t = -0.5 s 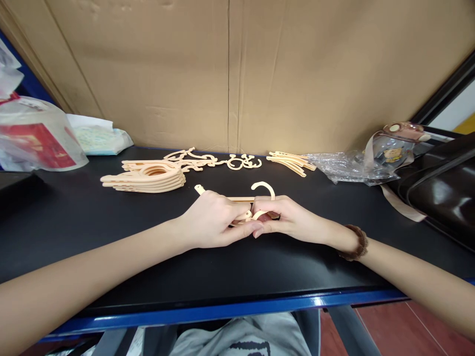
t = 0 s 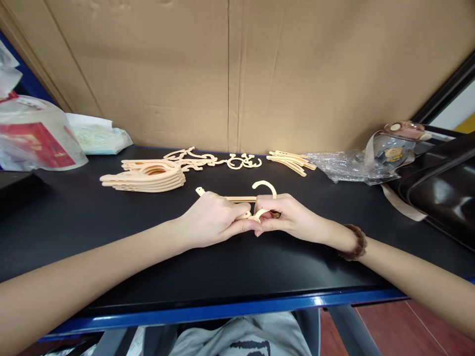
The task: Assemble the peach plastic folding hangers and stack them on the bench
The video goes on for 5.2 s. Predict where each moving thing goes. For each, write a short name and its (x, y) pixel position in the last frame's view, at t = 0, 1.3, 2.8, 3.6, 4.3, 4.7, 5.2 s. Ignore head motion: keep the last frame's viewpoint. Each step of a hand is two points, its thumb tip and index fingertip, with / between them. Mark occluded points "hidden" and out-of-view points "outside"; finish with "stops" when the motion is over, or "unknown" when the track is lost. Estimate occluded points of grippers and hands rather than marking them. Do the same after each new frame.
left hand: (259, 225)/(241, 224) (257, 222)/(247, 224) (254, 220)/(237, 223) (255, 222)/(229, 222) (257, 217)/(242, 213) (261, 222)/(247, 214) (263, 226)/(238, 225)
right hand: (251, 232)/(260, 230) (251, 235)/(257, 226) (256, 216)/(270, 230) (249, 215)/(266, 232) (254, 210)/(265, 227) (258, 205)/(270, 225) (255, 212)/(269, 230)

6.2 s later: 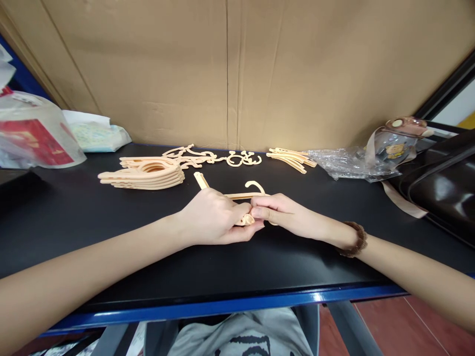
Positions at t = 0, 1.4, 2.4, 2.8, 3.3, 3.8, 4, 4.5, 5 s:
peach plastic hanger hook: (261, 190) (240, 156) (243, 158) (245, 156) (249, 161) (253, 156) (258, 159) (265, 168) (266, 174)
peach plastic hanger arm: (217, 202) (194, 190) (200, 190) (200, 190) (203, 192) (205, 188) (209, 189) (214, 194) (217, 196)
peach plastic hanger arm: (248, 195) (248, 195) (259, 199) (278, 189) (283, 187) (271, 192) (272, 194) stops
left hand: (260, 221)/(238, 221) (228, 180)/(226, 183) (227, 182)/(232, 185) (230, 181)/(235, 179) (235, 184)/(238, 183) (236, 182)/(241, 184) (240, 184)/(246, 183) (248, 192)/(251, 195) (251, 199)/(253, 202)
right hand: (249, 211)/(265, 226) (264, 190)/(259, 179) (264, 195)/(262, 200) (272, 187)/(280, 190) (284, 188)/(280, 185) (268, 191)/(258, 189) (265, 194)/(257, 191) (264, 193)/(253, 192) (264, 196)/(257, 196)

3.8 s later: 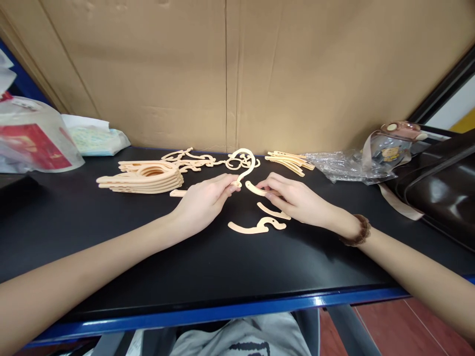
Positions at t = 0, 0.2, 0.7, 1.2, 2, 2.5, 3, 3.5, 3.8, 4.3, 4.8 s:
peach plastic hanger hook: (252, 160) (257, 163) (264, 171) (265, 178) (259, 175) (257, 174) (256, 174) (261, 178) (259, 177) (259, 177) (255, 177)
peach plastic hanger arm: (204, 192) (209, 193) (214, 197) (217, 200) (212, 199) (211, 203) stops
left hand: (235, 186)/(240, 188) (240, 188)/(245, 186) (248, 196)/(251, 199) (250, 203)/(252, 205) (246, 199)/(247, 200) (245, 198)/(250, 196) (247, 196)/(249, 197) (247, 203)/(249, 204) (247, 204)/(245, 207) stops
right hand: (268, 194)/(258, 193) (264, 198)/(257, 195) (264, 196)/(253, 195) (263, 199)/(256, 200) (260, 201)/(251, 201) (259, 201)/(254, 201) (261, 197)/(254, 196) (262, 201)/(255, 201) stops

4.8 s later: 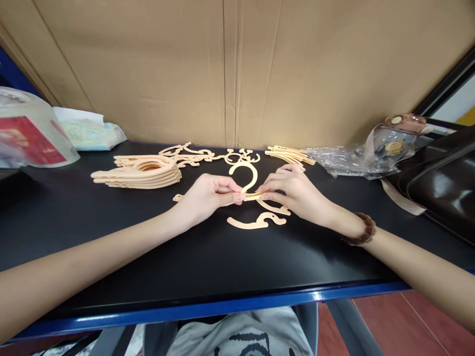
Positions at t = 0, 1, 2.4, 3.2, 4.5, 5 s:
peach plastic hanger hook: (254, 171) (253, 165) (297, 146) (330, 147) (298, 162) (299, 162)
peach plastic hanger arm: (209, 199) (208, 197) (257, 190) (281, 173) (266, 182) (266, 182)
peach plastic hanger arm: (273, 197) (272, 199) (342, 184) (358, 199) hidden hidden
peach notched hanger end piece: (280, 210) (280, 210) (280, 210) (258, 199) (236, 191) (225, 186)
left hand: (248, 197)/(244, 201) (247, 195)/(244, 192) (250, 198)/(264, 186) (244, 196)/(253, 187) (230, 190)/(241, 192) (244, 185)/(222, 195)
right hand: (261, 195)/(257, 197) (258, 194)/(254, 197) (269, 186)/(253, 173) (274, 175)/(274, 172) (264, 185)/(255, 184) (264, 185)/(257, 186)

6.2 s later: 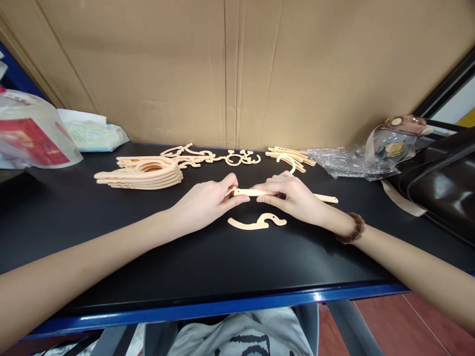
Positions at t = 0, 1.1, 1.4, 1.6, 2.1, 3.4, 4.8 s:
peach plastic hanger hook: (291, 161) (290, 163) (286, 166) (286, 168) (280, 176) (281, 169) (274, 178)
peach plastic hanger arm: (258, 193) (259, 197) (257, 199) (257, 198) (256, 200) (254, 197) (247, 199)
peach plastic hanger arm: (317, 197) (316, 197) (314, 197) (313, 198) (307, 189) (307, 192) (293, 196)
peach notched hanger end piece: (226, 195) hidden hidden hidden hidden (251, 188) hidden
left hand: (248, 197)/(232, 195) (246, 201)/(234, 209) (245, 201)/(241, 199) (245, 201)/(243, 194) (245, 205)/(243, 190) (246, 201)/(244, 187) (229, 203)/(233, 199)
right hand: (258, 199)/(248, 194) (258, 203)/(248, 198) (257, 204)/(250, 204) (258, 205)/(251, 206) (258, 205)/(246, 205) (254, 206)/(261, 204) (259, 205)/(267, 177)

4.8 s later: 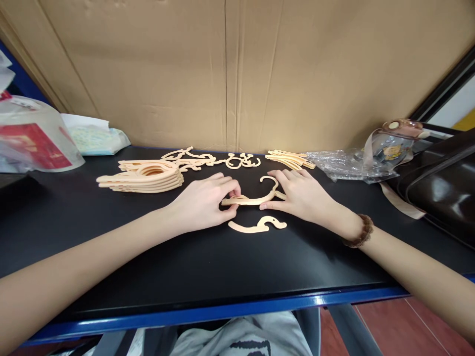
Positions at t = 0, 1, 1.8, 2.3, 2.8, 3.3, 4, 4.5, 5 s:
peach plastic hanger hook: (274, 181) (252, 196) (244, 195) (236, 200) (219, 226) (216, 210) (212, 185) (210, 180) (206, 178)
peach plastic hanger arm: (248, 202) (237, 205) (230, 208) (218, 215) (190, 239) (191, 210) (190, 188) (188, 185) (188, 184)
peach plastic hanger arm: (293, 199) (280, 209) (264, 206) (256, 212) (232, 243) (231, 235) (227, 223) (229, 216) (229, 211)
peach notched hanger end piece: (258, 228) (258, 228) (265, 231) (272, 228) (288, 216) (288, 217) (279, 204) (275, 208) (274, 209)
left hand: (230, 206)/(233, 202) (220, 187)/(225, 190) (231, 191)/(223, 201) (218, 196)/(228, 192) (211, 204)/(231, 205) (252, 227)/(253, 222) (254, 234)/(246, 228) (261, 226)/(245, 222) (260, 220)/(244, 215)
right hand: (260, 208)/(267, 180) (256, 217)/(243, 197) (266, 217)/(271, 218) (286, 213)/(282, 222) (291, 187)/(287, 194) (274, 213)/(282, 211) (271, 213)/(272, 209) (267, 214)/(268, 216) (266, 213)/(260, 212)

